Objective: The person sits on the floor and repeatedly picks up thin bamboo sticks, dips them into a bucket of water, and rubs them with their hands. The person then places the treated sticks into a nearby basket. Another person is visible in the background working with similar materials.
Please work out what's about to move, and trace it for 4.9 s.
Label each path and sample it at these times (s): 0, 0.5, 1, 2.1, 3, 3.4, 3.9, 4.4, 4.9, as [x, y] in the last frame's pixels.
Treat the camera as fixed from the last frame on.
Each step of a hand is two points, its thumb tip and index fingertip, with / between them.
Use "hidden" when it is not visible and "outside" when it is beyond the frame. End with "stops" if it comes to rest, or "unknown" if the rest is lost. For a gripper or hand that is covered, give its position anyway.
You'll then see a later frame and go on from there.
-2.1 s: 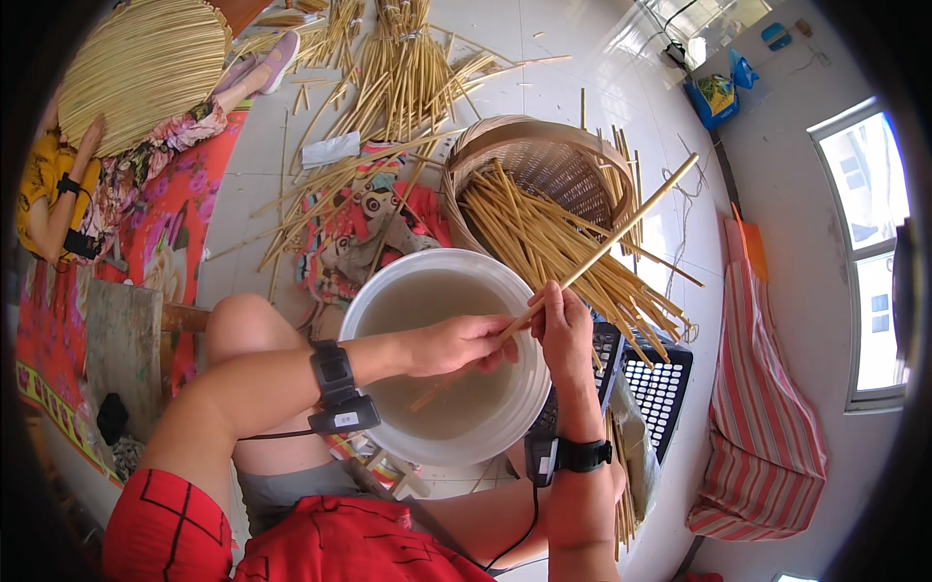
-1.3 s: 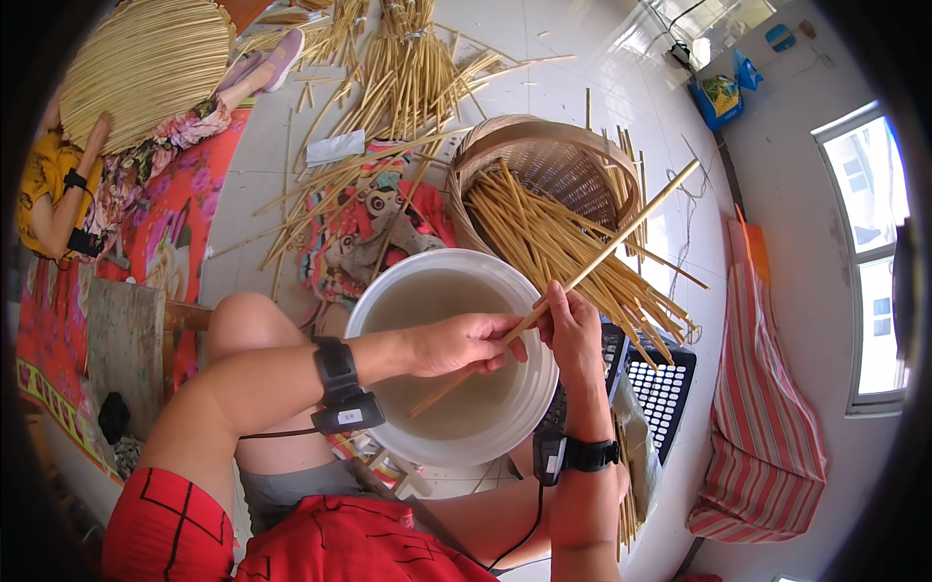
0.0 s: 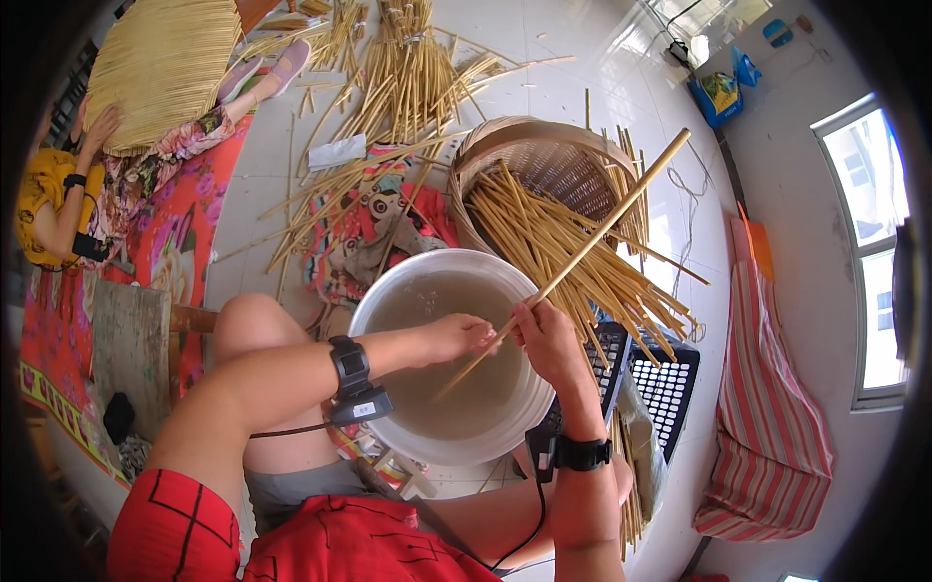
long thin bamboo stick: [546, 291] [606, 287] [609, 279] [522, 236] [573, 263] [579, 263] stops
left hand: [490, 327]/[492, 343] [506, 355]/[515, 367] [499, 337]/[502, 356] [476, 308]/[489, 310] [480, 345]/[494, 355] [479, 337]/[504, 345] [475, 336]/[496, 343] stops
right hand: [520, 304]/[517, 317] [608, 273]/[586, 290] [596, 276]/[575, 288] [474, 357]/[474, 358] [535, 283]/[529, 299] stops

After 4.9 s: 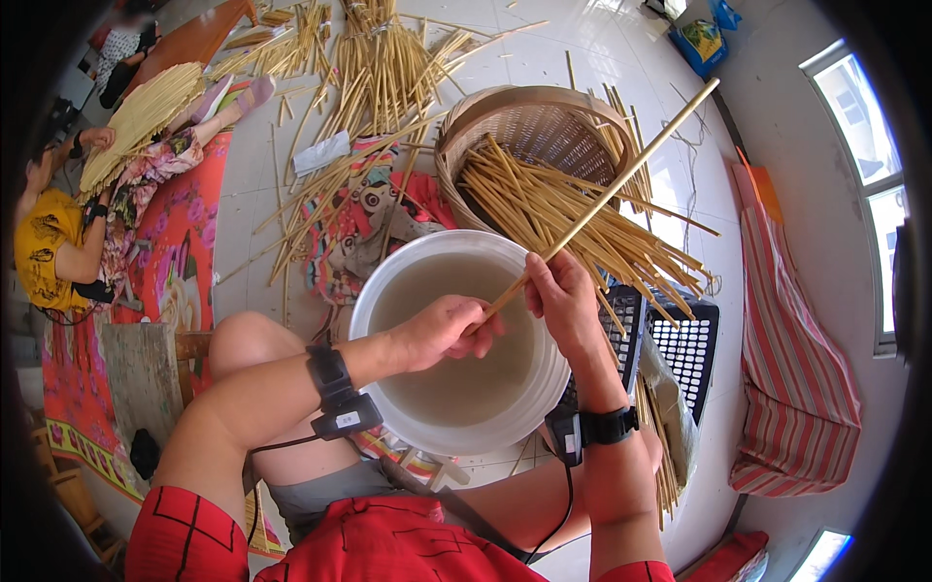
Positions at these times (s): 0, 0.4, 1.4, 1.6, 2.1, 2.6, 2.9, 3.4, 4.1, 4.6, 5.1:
long thin bamboo stick: [580, 226] [574, 228] [582, 220] [580, 228] [579, 218] [563, 236] [570, 239] [562, 237] [568, 225] [572, 232] [573, 239]
left hand: [481, 317]/[503, 327] [487, 318]/[508, 334] [482, 313]/[475, 337] [483, 318]/[493, 325] [475, 313]/[477, 309] [503, 309]/[515, 324] [504, 304]/[511, 326] [489, 311]/[496, 330] [483, 309]/[495, 329] [440, 291]/[437, 276] [499, 298]/[496, 325]
right hand: [531, 254]/[529, 273] [534, 253]/[533, 271] [518, 260]/[522, 270] [526, 259]/[528, 272] [508, 293]/[514, 297] [517, 272]/[512, 283] [516, 275]/[511, 286] [512, 274]/[505, 287] [504, 277]/[501, 285] [518, 284]/[523, 287] [514, 272]/[509, 290]

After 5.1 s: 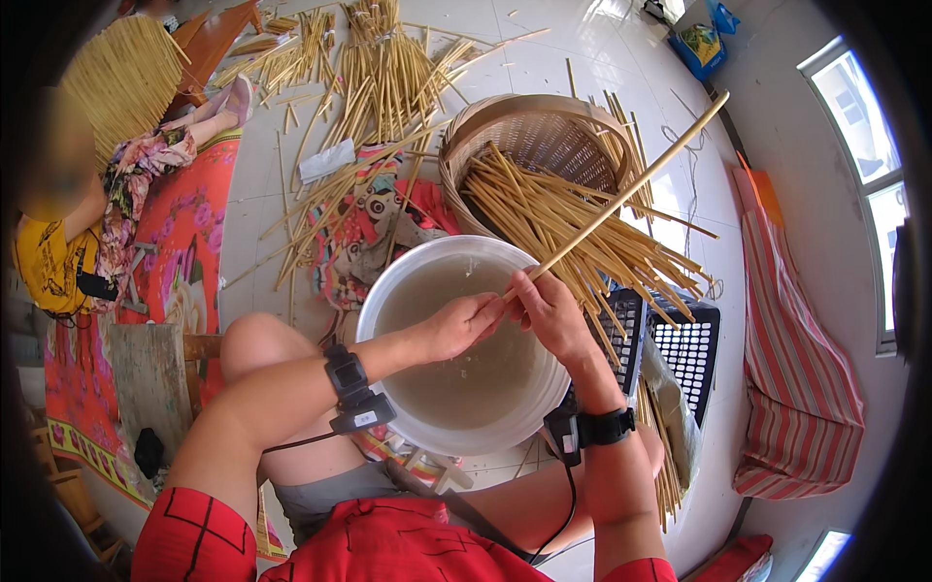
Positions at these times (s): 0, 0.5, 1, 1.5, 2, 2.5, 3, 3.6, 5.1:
long thin bamboo stick: [574, 243] [607, 251] [601, 246] [603, 245] [601, 242] [598, 245] [565, 242] [555, 274] [558, 273]
left hand: [502, 301]/[499, 327] [500, 342]/[521, 341] [502, 337]/[486, 364] [500, 319]/[521, 334] [498, 316]/[494, 355] [501, 333]/[526, 338] [499, 331]/[496, 344] [441, 330]/[453, 314] [494, 337]/[487, 342]
right hand: [517, 276]/[512, 293] [600, 241]/[576, 272] [592, 241]/[569, 268] [598, 237]/[573, 263] [586, 240]/[563, 269] [595, 239]/[571, 266] [541, 254]/[536, 269] [544, 274]/[543, 281] [557, 253]/[545, 276]

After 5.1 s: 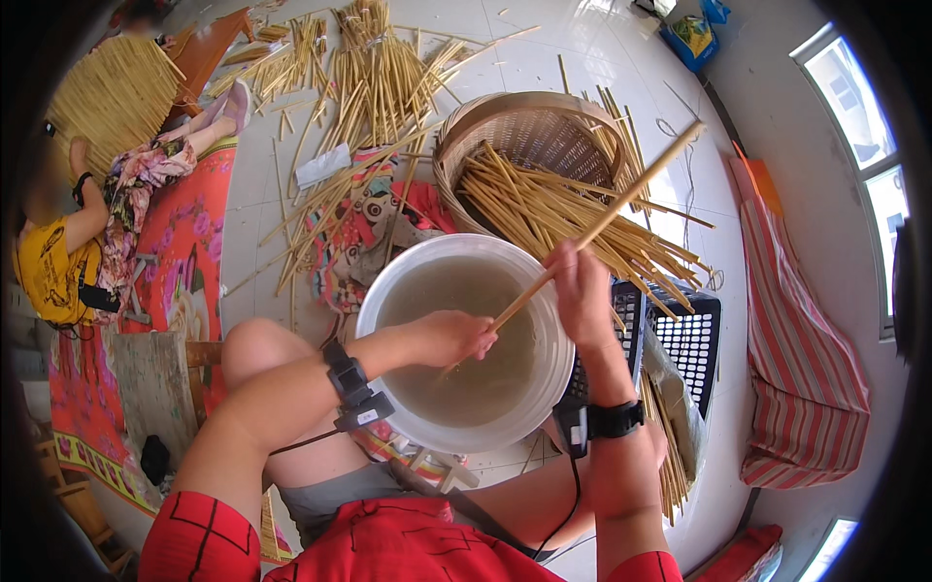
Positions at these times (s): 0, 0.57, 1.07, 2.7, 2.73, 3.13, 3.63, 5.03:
long thin bamboo stick: [555, 269] [529, 267] [553, 260] [525, 274] [524, 274] [523, 274] [512, 278] [539, 271]
left hand: [494, 334]/[487, 340] [503, 317]/[502, 318] [444, 326]/[449, 298] [501, 302]/[494, 298] [500, 302]/[493, 297] [503, 302]/[509, 302] [501, 299]/[498, 305] [502, 315]/[492, 326]
right hand: [552, 249]/[542, 273] [520, 264]/[511, 288] [541, 260]/[539, 274] [531, 265]/[520, 274] [527, 267]/[519, 275] [516, 265]/[512, 284] [509, 273]/[507, 283] [548, 252]/[545, 256]

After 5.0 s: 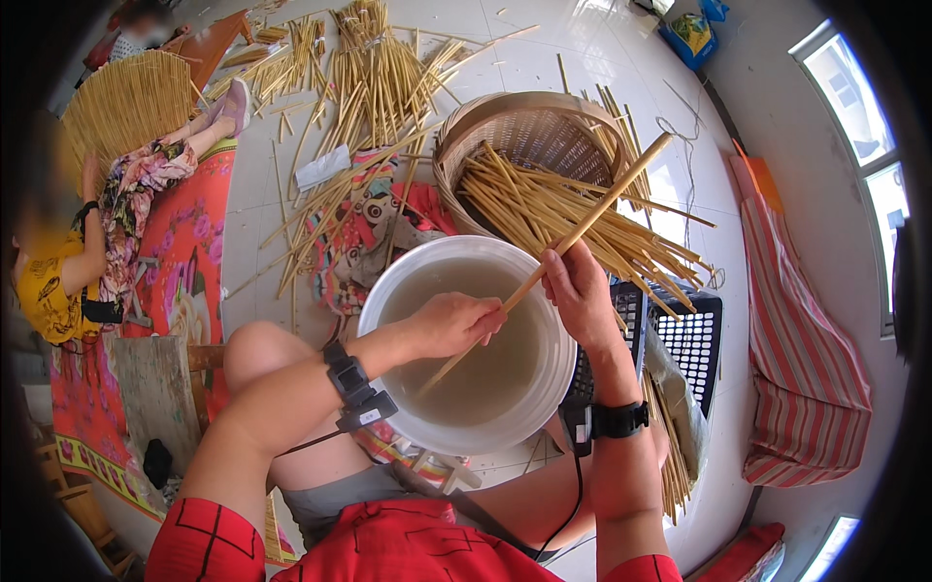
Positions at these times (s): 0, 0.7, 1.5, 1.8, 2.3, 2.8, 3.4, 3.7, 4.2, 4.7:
long thin bamboo stick: [539, 272] [643, 259] [480, 237] [434, 254] [395, 198] [525, 236] [510, 231] [563, 242] [553, 243] [550, 249]
left hand: [503, 316]/[492, 327] [460, 324]/[446, 323] [504, 301]/[505, 267] [441, 247]/[470, 250] [428, 232]/[432, 249] [501, 280]/[496, 272] [451, 324]/[451, 312] [480, 332]/[502, 332] [489, 322]/[490, 333] [489, 328]/[516, 315]
right hand: [548, 253]/[545, 257] [689, 236]/[669, 238] [573, 244]/[551, 241] [503, 269]/[483, 263] [496, 292]/[488, 303] [492, 302]/[500, 300] [474, 317]/[477, 323] [535, 264]/[529, 275] [519, 266]/[516, 279] [528, 261]/[519, 276]

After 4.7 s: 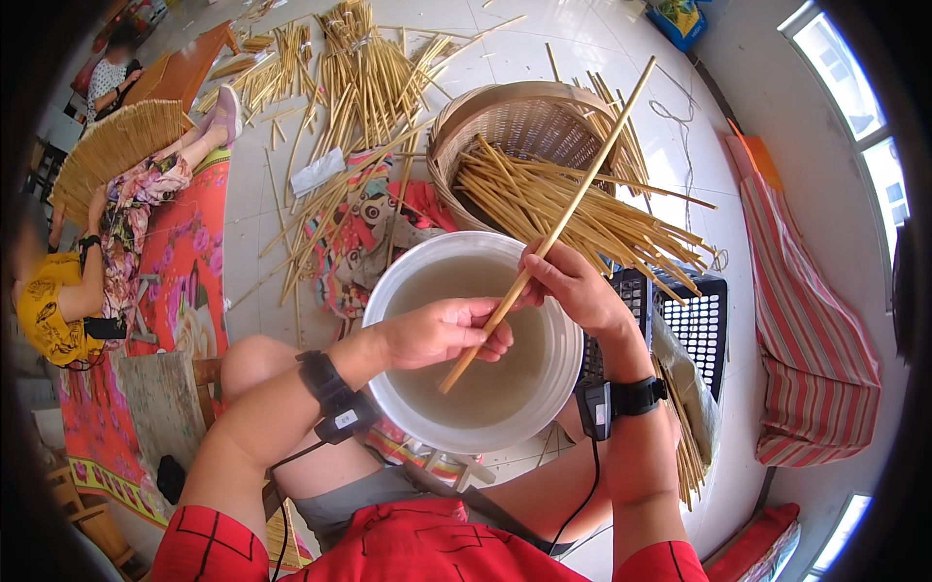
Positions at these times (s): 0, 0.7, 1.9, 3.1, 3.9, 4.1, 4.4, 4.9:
long thin bamboo stick: [550, 240] [548, 241] [560, 231] [551, 234] [551, 238] [551, 234] [553, 233] [569, 209]
left hand: [493, 324]/[520, 309] [487, 354]/[527, 305] [492, 324]/[523, 308] [488, 302]/[510, 306] [499, 319]/[521, 307] [492, 314]/[503, 323] [485, 298]/[492, 330] [447, 324]/[446, 292]
right hand: [530, 254]/[521, 269] [533, 251]/[525, 267] [546, 239]/[534, 261] [528, 234]/[528, 252] [544, 226]/[541, 248] [534, 230]/[531, 253] [544, 226]/[537, 248] [535, 249]/[538, 258]

